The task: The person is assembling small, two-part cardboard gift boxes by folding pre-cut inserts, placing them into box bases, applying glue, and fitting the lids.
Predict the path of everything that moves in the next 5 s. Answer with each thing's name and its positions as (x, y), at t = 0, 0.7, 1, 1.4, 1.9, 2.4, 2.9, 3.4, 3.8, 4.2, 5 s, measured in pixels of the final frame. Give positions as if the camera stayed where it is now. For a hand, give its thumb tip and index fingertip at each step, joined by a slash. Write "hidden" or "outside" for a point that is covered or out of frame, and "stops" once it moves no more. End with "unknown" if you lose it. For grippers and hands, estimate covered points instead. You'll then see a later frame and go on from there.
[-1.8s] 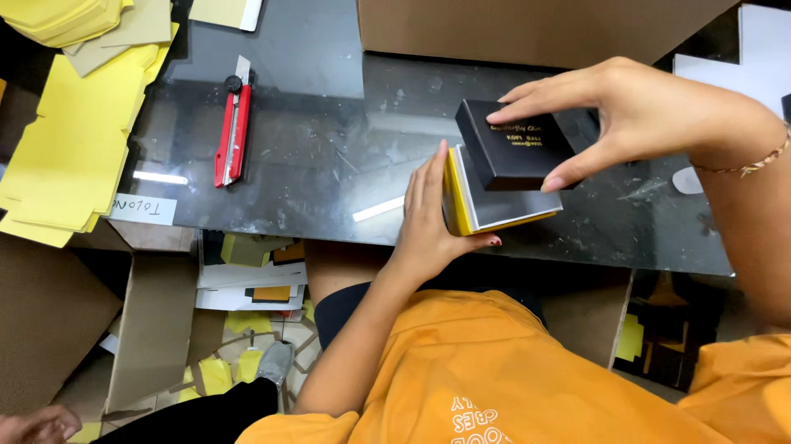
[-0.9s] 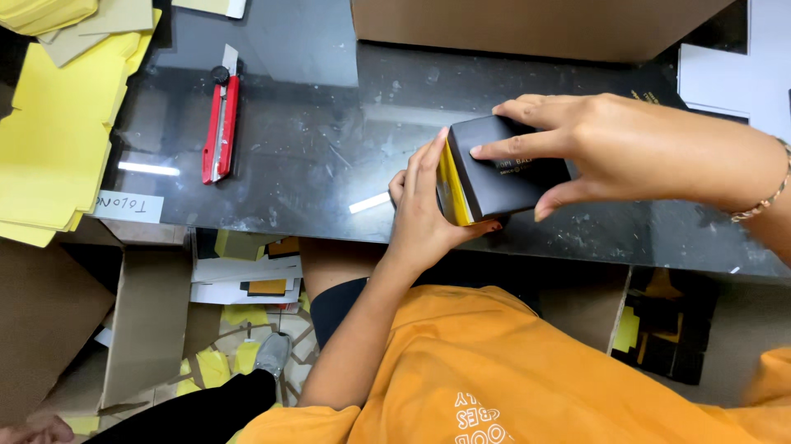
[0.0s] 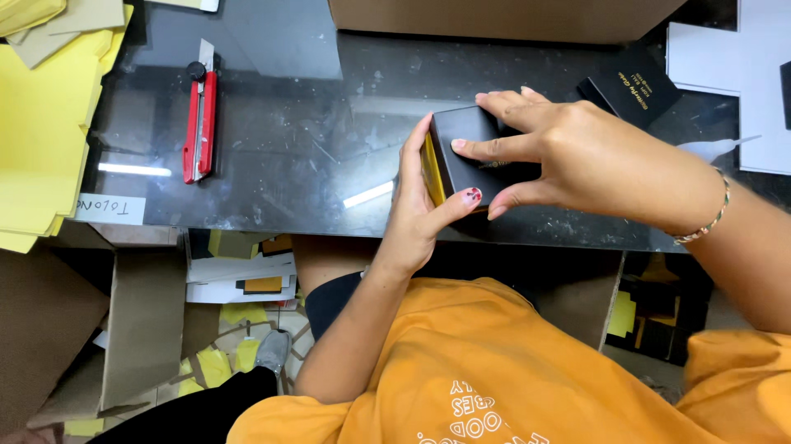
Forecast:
black lid with gold lettering: (484, 158) (493, 159) (495, 161) (500, 205) (484, 221) (475, 215) (485, 184) (495, 178) (496, 174) (452, 209) (464, 211)
yellow printed box base: (435, 175) (438, 173) (443, 172) (484, 146) (471, 162) (469, 155) (495, 126) (497, 122) (486, 120) (452, 152) (456, 158)
left hand: (475, 193)/(429, 117) (473, 195)/(433, 114) (479, 199)/(434, 110) (479, 231)/(431, 100) (479, 244)/(476, 175) (454, 228)/(453, 155) (483, 221)/(454, 77) (490, 197)/(503, 124) (496, 194)/(490, 135) (443, 227)/(404, 157) (467, 235)/(450, 146)
right hand: (498, 213)/(463, 151) (493, 214)/(472, 145) (531, 203)/(524, 110) (511, 229)/(523, 160) (501, 243)/(489, 156) (475, 230)/(486, 125) (514, 208)/(514, 103) (490, 187)/(509, 107) (492, 191)/(510, 99) (506, 220)/(498, 113) (472, 228)/(481, 136)

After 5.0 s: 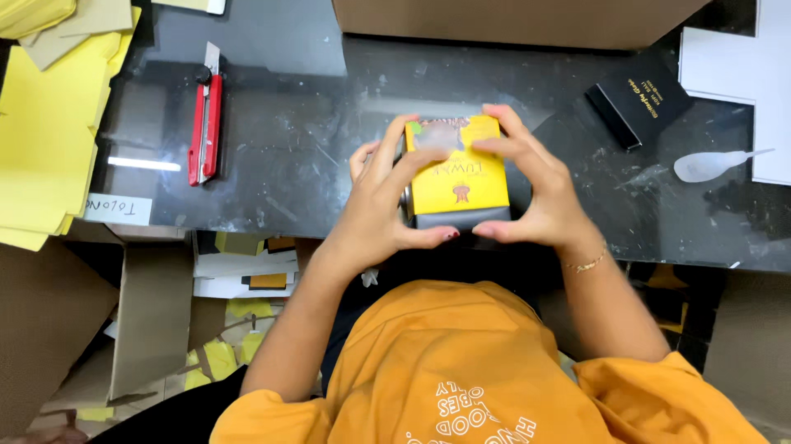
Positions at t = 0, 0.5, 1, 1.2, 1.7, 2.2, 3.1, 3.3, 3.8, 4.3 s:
black lid with gold lettering: (462, 221) (432, 122) (513, 137) (515, 130) (520, 116) outside outside outside hidden hidden
yellow printed box base: (456, 166) (413, 190) (494, 201) (509, 190) (500, 151) outside outside stops
left hand: (463, 246)/(448, 157) (382, 89)/(372, 174) (421, 184)/(443, 156) (443, 199)/(460, 166) (451, 210)/(471, 178) (442, 210)/(458, 171) (434, 212)/(450, 177) (385, 176)/(393, 139) (89, 21)/outside outside
right hand: (470, 238)/(480, 146) (446, 173)/(471, 88) (476, 196)/(534, 122) (498, 195)/(551, 111) (466, 171)/(552, 105) outside outside (686, 89)/(712, 70) (466, 206)/(476, 179) (470, 205)/(480, 179)

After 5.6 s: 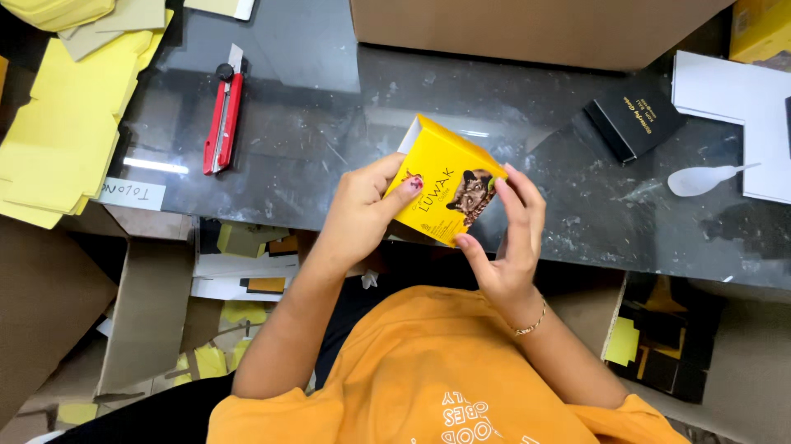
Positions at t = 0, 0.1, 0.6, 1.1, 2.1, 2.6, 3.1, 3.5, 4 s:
yellow printed box base: (447, 183) (446, 178) (423, 163) (429, 169) (425, 170) (428, 166) (450, 145) stops
white cross-shaped cardboard insert: (766, 95) (766, 95) (766, 95) (766, 95) hidden hidden (753, 114) (570, 141) (533, 218)
left hand: (417, 181)/(431, 170) (421, 178)/(434, 168) (435, 207)/(441, 200) (449, 208)/(437, 228) (442, 208)/(433, 225) (442, 206)/(434, 225) (500, 183)/(536, 128) (508, 178)/(491, 92) (432, 301)/(481, 119)
right hand: (458, 231)/(499, 179) (461, 230)/(504, 179) (529, 210)/(551, 186) (785, 136)/outside unknown

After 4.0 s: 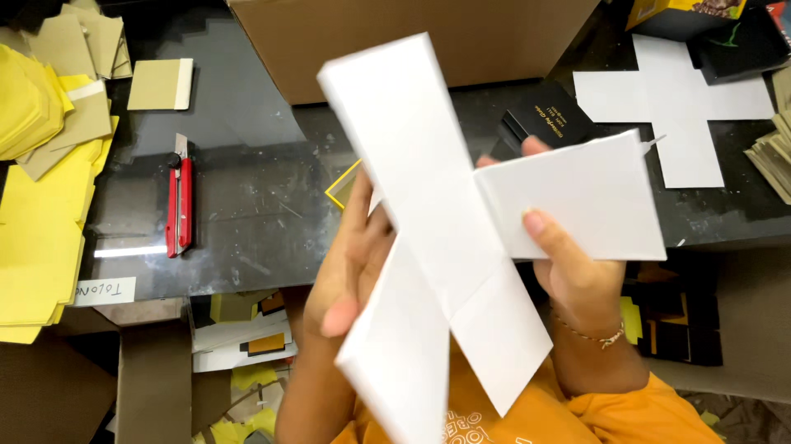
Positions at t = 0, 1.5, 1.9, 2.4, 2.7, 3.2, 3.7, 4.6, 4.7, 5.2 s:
yellow printed box base: (346, 187) (346, 187) (346, 187) (377, 250) (376, 248) (371, 238) (355, 229) (358, 226) (358, 224) (392, 219)
white cross-shaped cardboard insert: (442, 241) (487, 130) (404, 155) (394, 159) (389, 161) (372, 164) (355, 159) (367, 155) (366, 151) (411, 147)
left hand: (354, 340)/(397, 156) (416, 237)/(391, 193) (408, 236)/(336, 139) (397, 230)/(307, 128) (393, 231)/(303, 135) (367, 227)/(328, 169) (383, 260)/(292, 169) (426, 239)/(313, 189) (418, 222)/(303, 203) (393, 231)/(305, 178)
right hand: (534, 209)/(557, 144) (537, 144)/(529, 96) (453, 201)/(461, 116) (419, 215)/(414, 146) (416, 219)/(407, 134) (428, 238)/(404, 127) (441, 199)/(444, 169) (399, 223)/(413, 109) (399, 222)/(416, 106) (446, 213)/(443, 141)

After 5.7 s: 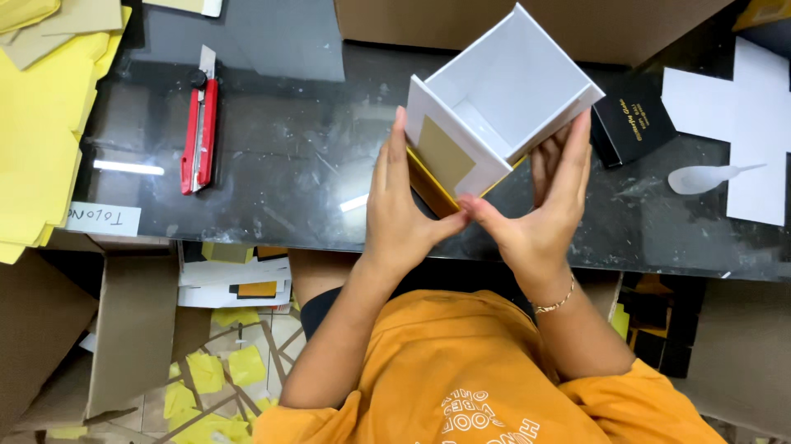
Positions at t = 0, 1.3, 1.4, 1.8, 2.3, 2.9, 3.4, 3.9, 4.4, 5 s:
yellow printed box base: (439, 191) (476, 203) (476, 203) (476, 203) (476, 203) (444, 215) (439, 201) (435, 189) (465, 177) (494, 189)
white cross-shaped cardboard insert: (494, 111) (493, 190) (490, 192) (493, 141) (471, 171) hidden hidden hidden (471, 143) (483, 145)
black lid with gold lettering: (633, 120) (633, 120) (633, 120) (633, 120) (594, 110) (484, 171) (480, 169) (478, 164) (632, 114) (594, 176)
left hand: (479, 207)/(395, 115) (476, 151)/(476, 68) (467, 153)/(473, 75) (452, 169)/(467, 88) (457, 250)/(394, 131) (467, 230)/(424, 141) (478, 185)/(431, 101) (478, 232)/(424, 127) (479, 219)/(401, 113) (480, 175)/(476, 94)
right hand: (461, 195)/(587, 117) (489, 137)/(478, 69) (490, 136)/(476, 76) (533, 103)/(546, 41) (584, 137)/(610, 67) (499, 238)/(449, 152) (509, 229)/(453, 146) (467, 223)/(443, 138) (580, 172)/(617, 90) (695, 172)/(712, 156)

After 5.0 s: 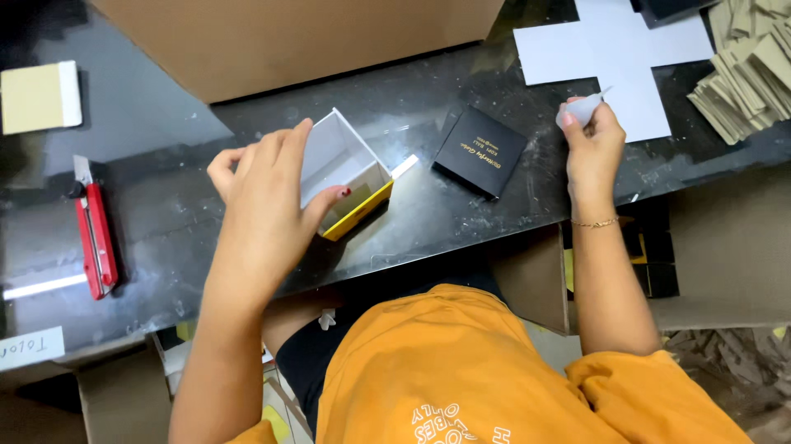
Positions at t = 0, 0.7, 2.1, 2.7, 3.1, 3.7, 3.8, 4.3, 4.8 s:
yellow printed box base: (352, 203) (354, 202) (360, 189) (356, 189) (342, 193) (338, 201) (337, 207) (295, 222) (308, 214)
white cross-shaped cardboard insert: (336, 166) (327, 157) (325, 154) (325, 147) (326, 152) (326, 155) (326, 163) (275, 181) (287, 169)
small translucent glue bottle: (578, 112) (352, 195) (489, 134) (501, 131) (504, 128) (491, 152) (486, 151) (462, 163) (384, 175)
left hand: (346, 193)/(309, 124) (362, 223)/(323, 160) (366, 205)/(348, 191) (345, 196)/(337, 188) (325, 200)/(317, 205) (295, 208)/(303, 203) (283, 209)/(295, 210) (279, 163)/(202, 95) (283, 187)/(242, 151)
right hand: (565, 118)/(573, 99) (381, 180)/(359, 181) (497, 138)/(492, 118) (511, 135)/(505, 118) (515, 131)/(508, 116) (504, 154)/(493, 138) (497, 154)/(487, 137) (475, 165)/(465, 147) (389, 178)/(384, 153)

